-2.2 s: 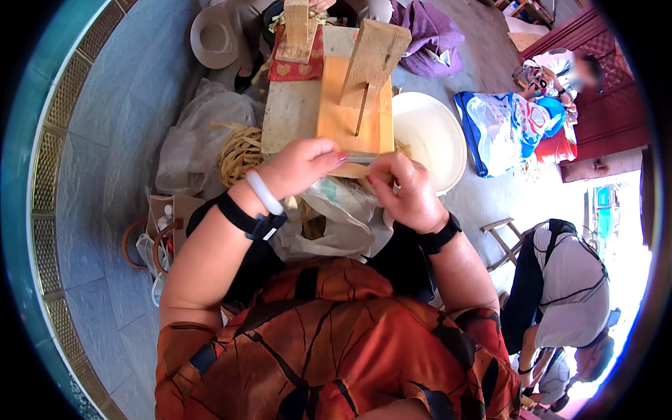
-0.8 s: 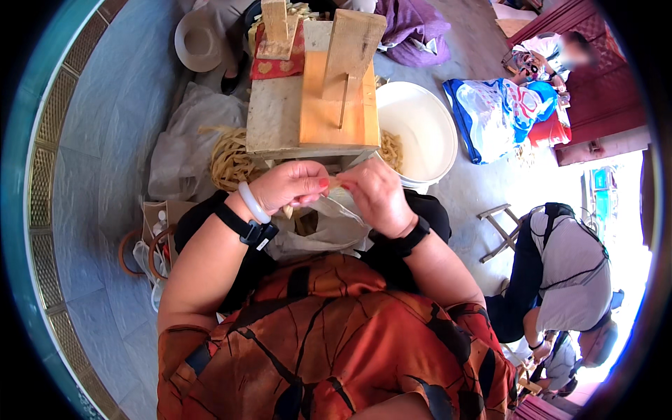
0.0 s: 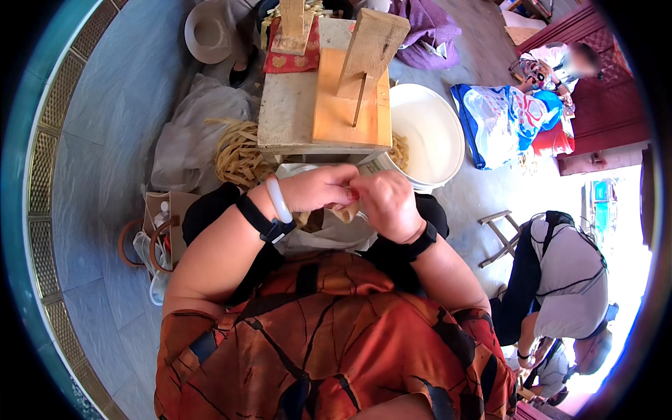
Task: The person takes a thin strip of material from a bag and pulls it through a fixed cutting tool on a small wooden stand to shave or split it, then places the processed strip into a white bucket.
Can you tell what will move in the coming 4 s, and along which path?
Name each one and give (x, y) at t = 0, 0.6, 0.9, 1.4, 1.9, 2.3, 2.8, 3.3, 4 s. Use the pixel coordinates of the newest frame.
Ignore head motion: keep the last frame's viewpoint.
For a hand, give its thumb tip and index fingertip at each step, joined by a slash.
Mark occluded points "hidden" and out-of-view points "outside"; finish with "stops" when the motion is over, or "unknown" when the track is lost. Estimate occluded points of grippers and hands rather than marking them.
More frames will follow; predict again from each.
flat tan strip: (344, 210) (354, 170) (355, 164) (345, 177) (344, 174) (355, 108) (361, 163) (350, 181) (358, 190)
left hand: (354, 196)/(356, 195) (356, 174)/(352, 164) (349, 170)/(351, 166) (346, 154)/(352, 156) (347, 145)/(344, 144) (344, 102)/(342, 110) (359, 152)/(364, 161) (341, 179)/(356, 171) (351, 190)/(360, 174)
right hand: (364, 184)/(361, 182) (365, 178)/(366, 160) (366, 176)/(367, 168) (352, 191)/(359, 197) (359, 187)/(364, 179) (382, 117)/(382, 111) (373, 163)/(372, 152) (348, 214)/(342, 202) (364, 172)/(358, 169)

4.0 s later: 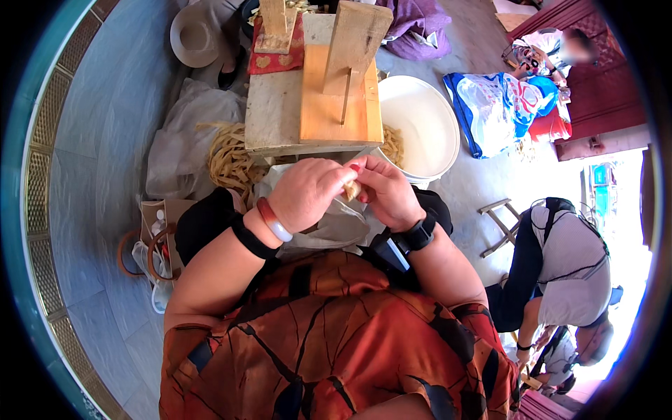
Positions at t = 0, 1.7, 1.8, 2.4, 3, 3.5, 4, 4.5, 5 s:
flat tan strip: (351, 189) (344, 167) (348, 151) (338, 170) (335, 167) hidden hidden hidden hidden
left hand: (343, 190)/(352, 174) (333, 150)/(332, 148) (337, 142)/(336, 142) (329, 164)/(327, 161) (316, 211)/(313, 208) (323, 183)/(324, 181) (310, 192)/(316, 187) (321, 210)/(324, 203) (339, 192)/(338, 185)
right hand: (356, 171)/(349, 168) (364, 174)/(370, 169) (368, 157)/(373, 151) (390, 151)/(390, 138) (338, 169)/(333, 168) (403, 177)/(396, 166) (464, 134)/(455, 128) (397, 124)/(397, 125) (387, 161)/(387, 161)

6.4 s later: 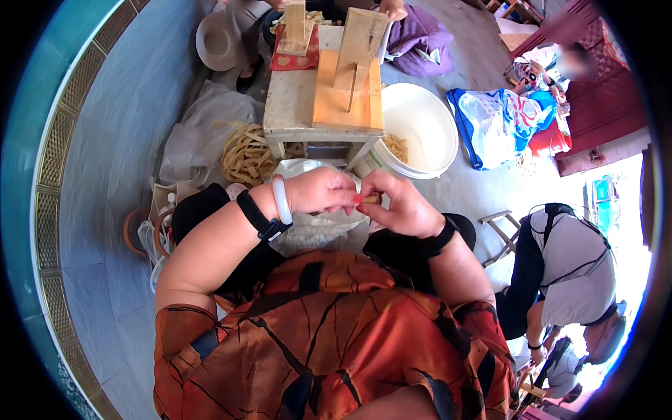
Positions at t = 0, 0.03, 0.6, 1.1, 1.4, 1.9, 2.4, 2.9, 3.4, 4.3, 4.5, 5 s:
short knotted tan strip piece: (370, 198) (368, 198) (356, 127) (358, 96) (405, 101) hidden hidden hidden hidden hidden hidden hidden
long tan strip: hidden hidden hidden hidden hidden hidden (287, 202) (291, 182) (280, 144) (267, 172) (261, 180) (280, 163)
left hand: (359, 198)/(355, 211) (361, 195)/(354, 208) (348, 126)/(349, 129) (344, 95)/(346, 92) (324, 110)/(325, 108) (302, 159)/(305, 162) (260, 125)/(265, 126) (265, 121)/(272, 138) (189, 105)/(201, 98) (158, 98)/(164, 94) (163, 97)/(169, 97) (339, 199)/(347, 189)
right hand: (364, 209)/(368, 197) (365, 207)/(369, 195) (369, 138)/(368, 129) (372, 98)/(371, 95) (412, 103)/(413, 97) (332, 204)/(329, 202) (318, 209)/(308, 206) (308, 191)/(304, 192) (398, 201)/(365, 213) (363, 222)/(363, 220) (366, 227)/(369, 223) (312, 181)/(307, 164)

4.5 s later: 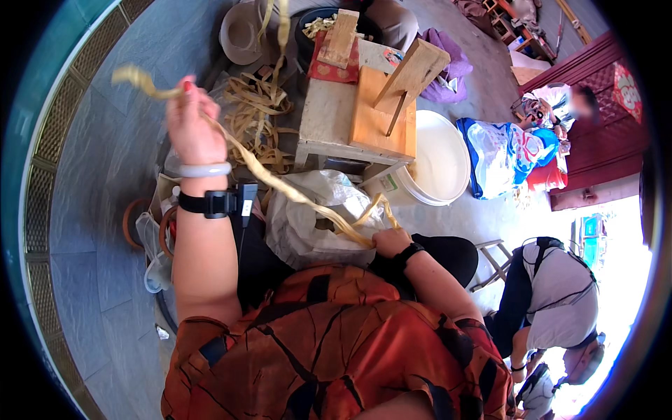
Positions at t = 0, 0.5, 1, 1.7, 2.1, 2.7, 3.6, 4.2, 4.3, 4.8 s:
long tan strip: (286, 189) (313, 176) (344, 223) (374, 203) (380, 202) (394, 199) (375, 198) (377, 195) (378, 191) (375, 189)
left hand: (201, 83)/(207, 85) (365, 218)/(373, 209) (351, 145)/(360, 150) (396, 181)/(388, 192) (390, 176)/(406, 167) (383, 191)/(398, 177) (385, 171)/(388, 173) (385, 148)/(382, 147) (387, 146)/(384, 150) (376, 111)/(369, 114)
right hand: (374, 245)/(376, 240) (348, 200)/(344, 182) (364, 201)/(367, 188) (428, 176)/(428, 173) (398, 198)/(396, 189) (398, 178)/(394, 176) (396, 176)/(395, 185) (389, 185)/(396, 178) (396, 181)/(403, 176) (405, 131)/(406, 123)

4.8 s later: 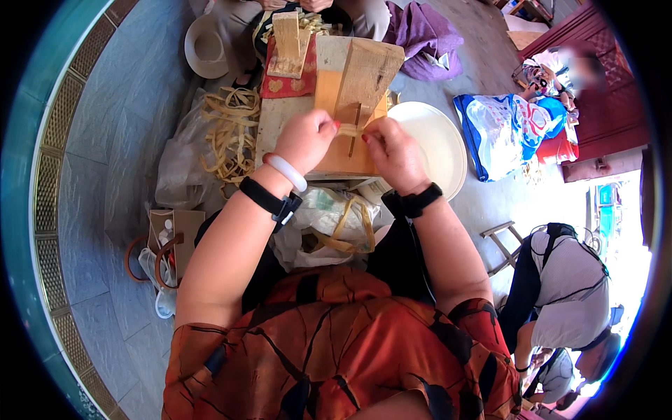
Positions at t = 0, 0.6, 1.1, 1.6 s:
long tan strip: (344, 215) (347, 201) (334, 241) (334, 239)
left hand: (336, 127)/(330, 131) (328, 185)/(330, 193) (351, 222)/(356, 219) (353, 202)/(355, 192)
right hand: (375, 144)/(375, 135) (385, 196)/(378, 188) (359, 207)/(361, 206) (361, 207)/(359, 191)

